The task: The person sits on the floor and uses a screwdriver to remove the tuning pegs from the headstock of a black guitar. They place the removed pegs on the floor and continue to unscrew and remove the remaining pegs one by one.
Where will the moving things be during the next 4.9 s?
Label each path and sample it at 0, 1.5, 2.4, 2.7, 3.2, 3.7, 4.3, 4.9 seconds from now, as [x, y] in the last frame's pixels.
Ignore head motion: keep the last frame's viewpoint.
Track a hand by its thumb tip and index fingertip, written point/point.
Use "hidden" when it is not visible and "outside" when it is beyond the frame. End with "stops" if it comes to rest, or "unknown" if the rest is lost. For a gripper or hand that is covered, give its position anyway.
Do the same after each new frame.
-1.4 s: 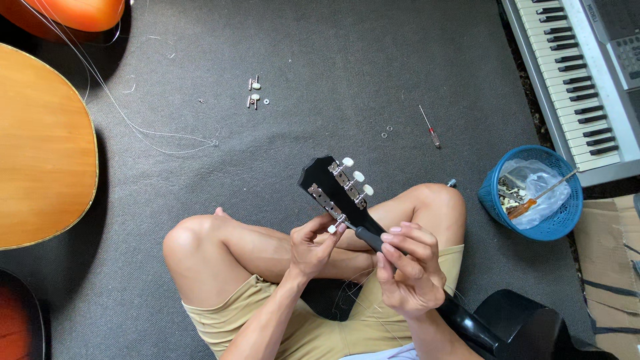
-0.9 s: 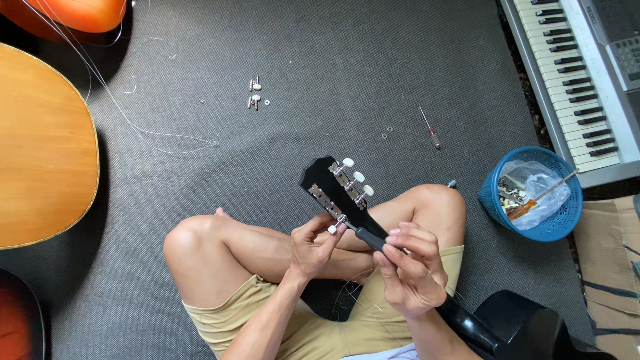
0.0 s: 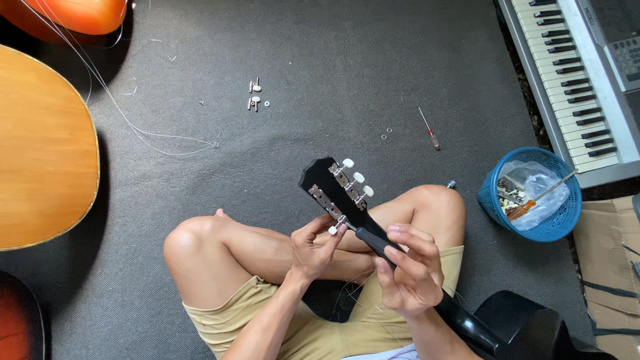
black guitar: [445, 305] [445, 305] [445, 308] [421, 290] [427, 301] [441, 305] stops
black-handled screwdriver: [369, 238] [370, 238] [370, 239] [439, 178] [374, 166] [386, 175] stops
left hand: [343, 227]/[339, 219] [344, 227]/[338, 219] [343, 227]/[337, 219] [344, 227]/[336, 215] [345, 225]/[334, 210] [346, 228]/[335, 210] [328, 225]/[327, 213] [333, 224]/[330, 226]
right hand: [382, 261]/[390, 251] [390, 257]/[394, 247] [388, 255]/[399, 241] [434, 178]/[454, 171] [372, 166]/[371, 149] [350, 229]/[346, 226] [346, 226]/[345, 224] [345, 225]/[345, 226]

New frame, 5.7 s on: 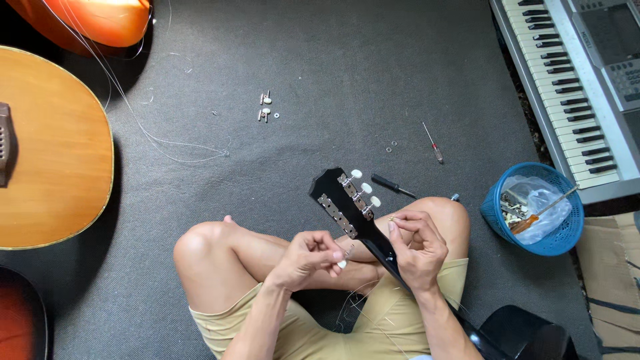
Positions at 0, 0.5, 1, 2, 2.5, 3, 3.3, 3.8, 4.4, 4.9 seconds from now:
tuning peg with white knob: [343, 261] [263, 135] [268, 80] [273, 80] [271, 85] [270, 86] [267, 84] [267, 86] [266, 82] [265, 81]
left hand: [345, 255]/[341, 254] [260, 136]/[253, 132] [269, 82]/[266, 78] [245, 88]/[240, 79] stops
right hand: [392, 221]/[395, 222] [427, 180]/[431, 179] [397, 166]/[399, 168] [354, 132]/[355, 133] [272, 81]/[275, 79] [275, 88]/[272, 85] [273, 84]/[271, 86] [272, 90]/[273, 84] [263, 90]/[266, 78] [264, 88]/[265, 78]

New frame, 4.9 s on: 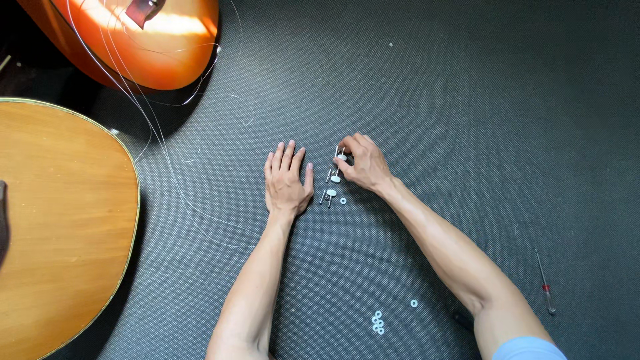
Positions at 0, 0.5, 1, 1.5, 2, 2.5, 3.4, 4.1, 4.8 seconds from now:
small red and clear screwdriver: [545, 287] [545, 287] [545, 287] [545, 287] [543, 286] outside outside outside outside
left hand: [312, 164]/[304, 150] [301, 179]/[295, 162] [320, 277]/[319, 275] outside/[377, 354] [374, 350]/[367, 344] outside outside outside outside
right hand: [336, 162]/[341, 149] [490, 294]/[488, 289] outside [508, 353]/[509, 335] [531, 309]/[540, 289] outside outside outside outside

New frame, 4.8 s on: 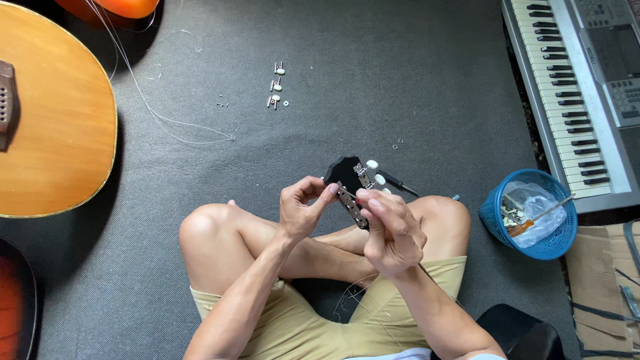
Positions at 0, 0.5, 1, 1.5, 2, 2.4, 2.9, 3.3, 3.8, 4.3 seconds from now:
black guitar: [430, 280] [439, 300] [431, 297] [429, 291] [427, 291] [426, 289] [417, 292] [411, 284] [432, 310] [428, 309]
small red and clear screwdriver: [362, 200] [364, 195] [357, 197] [342, 200] [343, 198] [333, 206] [370, 193] [385, 187] [419, 168] [446, 190]
left hand: [333, 187]/[333, 189] [332, 189]/[332, 190] [333, 188]/[334, 189] [331, 188]/[336, 185] [328, 188]/[335, 187] [329, 188]/[334, 186] [331, 188]/[335, 189] [329, 188]/[335, 189] [337, 185]/[339, 173] [329, 187]/[335, 179]
right hand: [363, 206]/[369, 202] [369, 201]/[376, 198] [369, 201]/[369, 199] [361, 192]/[368, 199] [373, 202]/[370, 201] [367, 205]/[350, 196] [369, 197]/[385, 181] [369, 200]/[384, 196] [376, 198]/[381, 196] [379, 197]/[386, 194]

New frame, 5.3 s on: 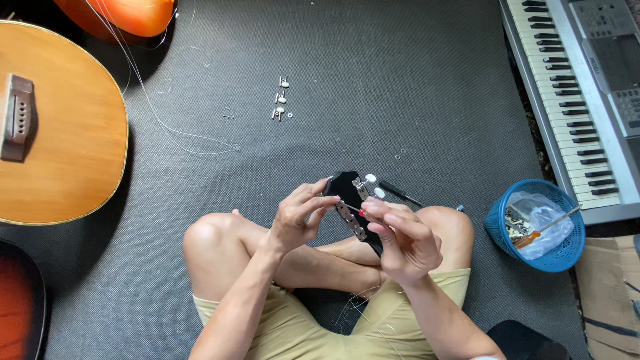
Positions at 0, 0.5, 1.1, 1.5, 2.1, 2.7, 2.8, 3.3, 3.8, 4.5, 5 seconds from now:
left hand: [328, 202]/[337, 201] [330, 202]/[337, 199] [330, 203]/[337, 200] [330, 204]/[337, 200] [330, 204]/[337, 199] [330, 204]/[337, 199] [329, 203]/[337, 200] [329, 203]/[338, 201] [331, 203]/[338, 199] [338, 197]/[339, 199] [342, 200]/[336, 200]
right hand: [368, 223]/[381, 216] [366, 221]/[376, 217] [359, 224]/[377, 217] [366, 224]/[378, 220] [366, 224]/[370, 219] [366, 219]/[381, 216] [367, 221]/[376, 219] [368, 227]/[369, 226] [370, 225]/[383, 221] [369, 222]/[384, 218] [378, 219]/[390, 215]

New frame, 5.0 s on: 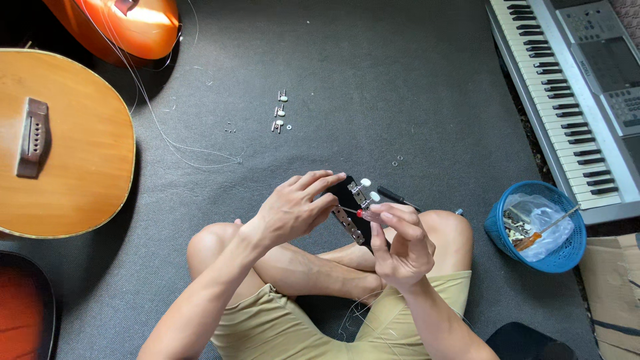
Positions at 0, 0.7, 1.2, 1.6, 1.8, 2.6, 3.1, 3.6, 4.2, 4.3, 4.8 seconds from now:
black guitar: [432, 317] [432, 317] [430, 315] [420, 302] [420, 302] [420, 302] [420, 302] [457, 333] [461, 333] [459, 330] [441, 317]
small red and clear screwdriver: [360, 213] [359, 213] [360, 214] [435, 203] [436, 211] [430, 216] [418, 229] [388, 240] [375, 245] [374, 245] [382, 240]
left hand: [336, 203]/[331, 203] [337, 202]/[332, 203] [338, 204]/[333, 202] [281, 137]/[281, 137] [262, 129]/[262, 131] [262, 129]/[262, 126] [308, 177]/[313, 168] [350, 234]/[348, 233] stops
right hand: [370, 219]/[380, 214] [367, 221]/[377, 214] [362, 224]/[375, 216] [455, 208]/[475, 204] [451, 212]/[461, 204] [444, 215]/[445, 205] [438, 236]/[447, 230] [399, 251]/[411, 244] [387, 260]/[383, 254] [385, 258]/[384, 247] [381, 244]/[364, 235]

